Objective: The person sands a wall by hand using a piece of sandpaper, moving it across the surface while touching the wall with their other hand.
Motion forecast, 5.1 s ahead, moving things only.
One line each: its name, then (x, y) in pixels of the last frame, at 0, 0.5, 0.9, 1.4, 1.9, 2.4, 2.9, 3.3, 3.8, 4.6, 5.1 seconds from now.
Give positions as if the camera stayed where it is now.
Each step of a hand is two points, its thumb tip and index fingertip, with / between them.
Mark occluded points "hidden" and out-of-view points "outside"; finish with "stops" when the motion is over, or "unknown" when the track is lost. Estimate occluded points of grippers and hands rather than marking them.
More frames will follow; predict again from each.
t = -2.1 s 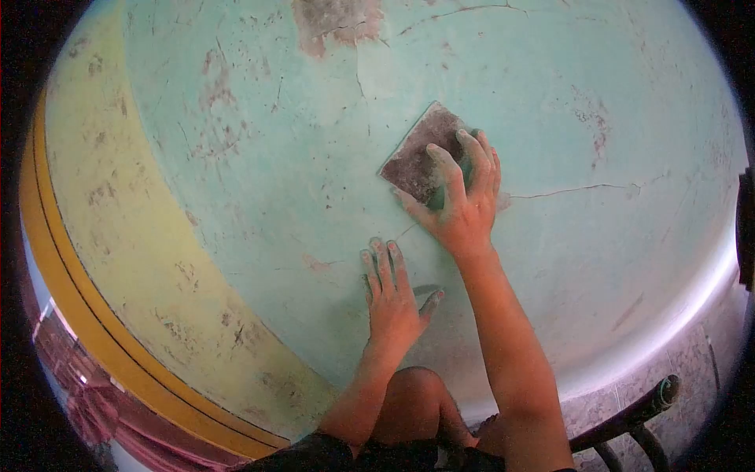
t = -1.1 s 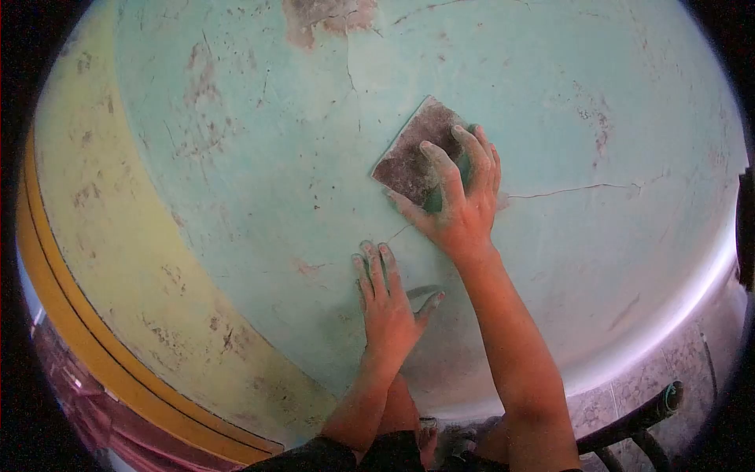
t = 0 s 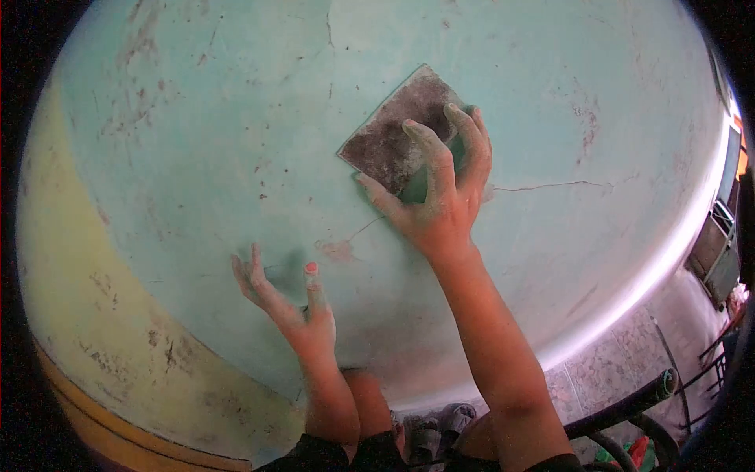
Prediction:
folded dark sandpaper sheet: (401, 132) (382, 139) (370, 155) (325, 187) (388, 141) (373, 155) (354, 175) (354, 178) (429, 146) (421, 142) (401, 152)
left hand: (312, 265)/(250, 245) (326, 271)/(265, 243) (318, 278)/(251, 249) (326, 274)/(260, 244) (325, 275)/(255, 247) (329, 274)/(266, 244) (332, 273)/(273, 247) (334, 278)/(274, 251) (325, 289)/(273, 260) unknown
right hand: (372, 173)/(414, 123) (347, 188)/(379, 133) (344, 197)/(381, 128) (318, 240)/(314, 174) (356, 182)/(406, 113) (343, 197)/(393, 125) (354, 215)/(374, 139) (351, 219)/(364, 143) (389, 182)/(466, 114) (384, 174)/(457, 110) (383, 197)/(422, 119)

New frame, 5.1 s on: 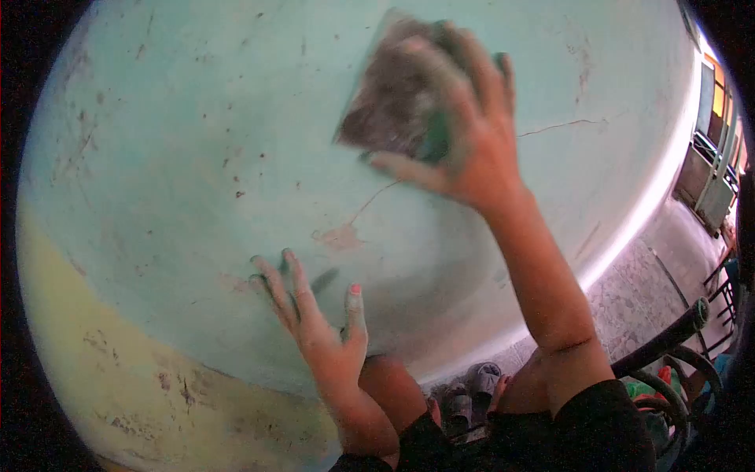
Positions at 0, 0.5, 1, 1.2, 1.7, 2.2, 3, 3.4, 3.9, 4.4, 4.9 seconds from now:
folded dark sandpaper sheet: (399, 90) (445, 68) (463, 50) (320, 147) (368, 62) (359, 68) (273, 168) (249, 204) (296, 127) (318, 104) (420, 41)
right hand: (382, 149)/(423, 44) (416, 115)/(468, 24) (418, 92)/(493, 23) (334, 193)/(315, 95) (319, 133)/(383, 21) (331, 124)/(399, 15) (295, 219)/(256, 131) (278, 258)/(233, 198) (305, 190)/(278, 104) (314, 175)/(303, 75) (367, 113)/(437, 6)

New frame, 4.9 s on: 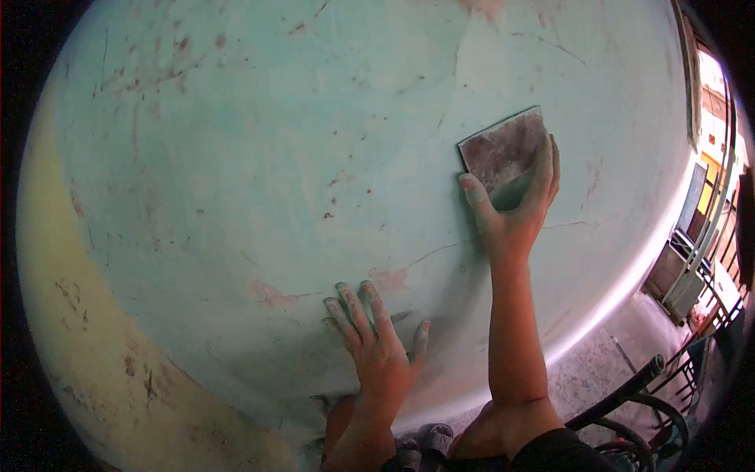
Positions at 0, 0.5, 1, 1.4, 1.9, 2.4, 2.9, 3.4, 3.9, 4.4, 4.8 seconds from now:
folded dark sandpaper sheet: (505, 150) (515, 155) (610, 167) (614, 174) (627, 176) (602, 167) (568, 170) (559, 174) (450, 231) (387, 280) (389, 287)
right hand: (445, 186)/(526, 130) (474, 178)/(565, 144) (617, 175)/(638, 167) (650, 203)/(623, 155) (669, 203)/(632, 154) (598, 201)/(642, 161) (532, 225)/(626, 157) (522, 232)/(618, 153) (435, 306)/(504, 183) (406, 338)/(406, 252) (412, 309)/(451, 218)

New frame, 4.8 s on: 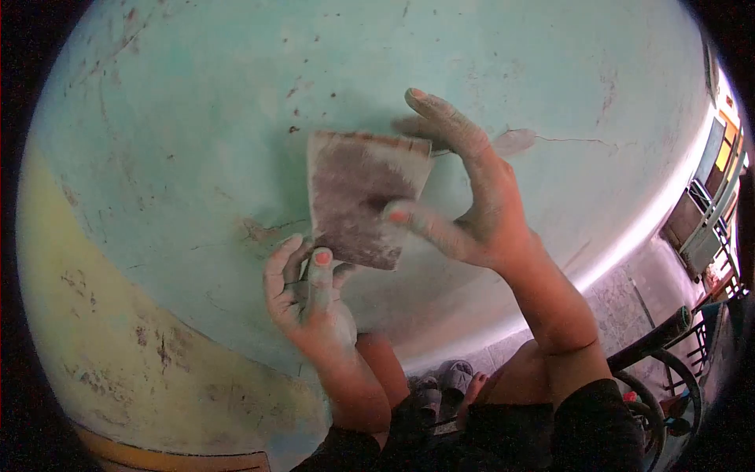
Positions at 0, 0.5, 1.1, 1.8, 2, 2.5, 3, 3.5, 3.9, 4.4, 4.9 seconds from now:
folded dark sandpaper sheet: (363, 198) (345, 218) (211, 251) (310, 215) (323, 203) (266, 210) (335, 210) (320, 231) (371, 237) (411, 240) (522, 62)
left hand: (317, 254)/(288, 239) (386, 272)/(321, 228) (235, 248)/(193, 249) (356, 225)/(305, 208) (369, 217)/(322, 200) (317, 215)/(267, 202) (373, 235)/(333, 231) (291, 290)/(294, 223) (307, 266)/(348, 218) (352, 249)/(375, 216) (364, 235)/(308, 208)
right hand: (390, 222)/(416, 99) (381, 235)/(371, 147) (444, 139)/(472, 58) (437, 129)/(463, 73) (446, 130)/(469, 79) (443, 148)/(462, 100) (451, 142)/(470, 95) (401, 247)/(440, 108) (387, 333)/(427, 149) (427, 230)/(415, 155) (474, 80)/(590, 32)

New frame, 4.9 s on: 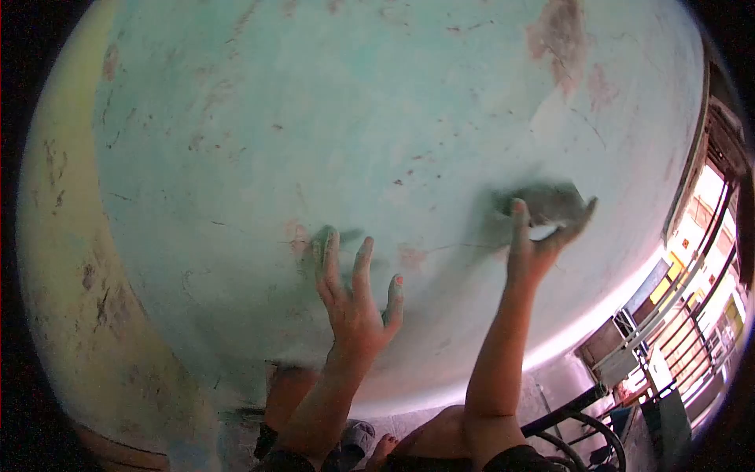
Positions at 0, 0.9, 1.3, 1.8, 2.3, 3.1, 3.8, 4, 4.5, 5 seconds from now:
folded dark sandpaper sheet: (545, 204) (537, 209) (547, 218) (483, 197) (511, 195) (478, 195) (521, 203) (519, 204) (514, 201) (512, 211)
left hand: (394, 280)/(367, 241) (417, 292)/(378, 237) (414, 292)/(381, 237) (404, 297)/(379, 242) unknown
right hand: (512, 203)/(592, 200) (492, 194)/(566, 184) (524, 201)/(574, 203) (446, 225)/(502, 182) (471, 208)/(533, 180) (435, 218)/(499, 181) (482, 205)/(547, 195) (478, 207)/(549, 196) (473, 210)/(547, 193) (479, 219)/(552, 205)

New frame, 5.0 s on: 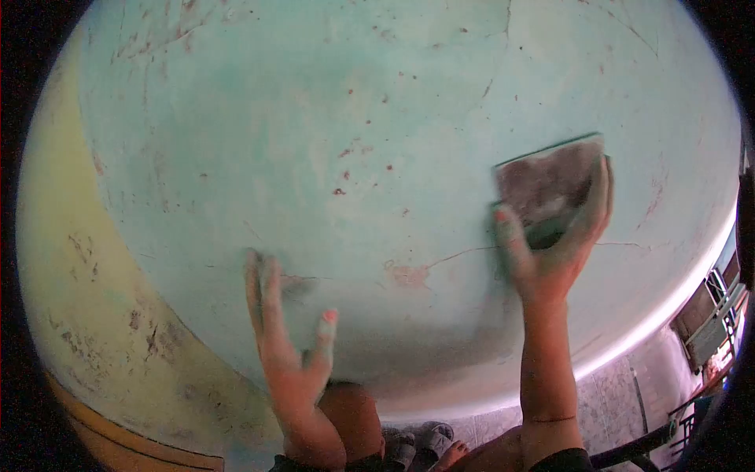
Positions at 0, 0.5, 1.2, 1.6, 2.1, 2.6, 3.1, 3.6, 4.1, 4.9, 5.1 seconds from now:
folded dark sandpaper sheet: (549, 183) (479, 210) (617, 179) (636, 178) (584, 184) (527, 195) (539, 189) (525, 195) (570, 195) (515, 213) (515, 212)
left hand: (333, 312)/(269, 257) (344, 309)/(277, 256) (348, 318)/(279, 256) (352, 316)/(279, 255) (357, 314)/(280, 255) (357, 311)/(285, 254) (361, 324)/(293, 266) (372, 332)/(290, 268) (364, 348)/(305, 275) stops
right hand: (504, 204)/(607, 162) (459, 242)/(524, 176) (588, 186)/(639, 170) (609, 179)/(668, 178) (544, 210)/(625, 162) (485, 245)/(562, 166) (502, 233)/(579, 157) (490, 227)/(569, 158) (522, 222)/(607, 164) (466, 250)/(547, 183) (467, 244)/(553, 179)

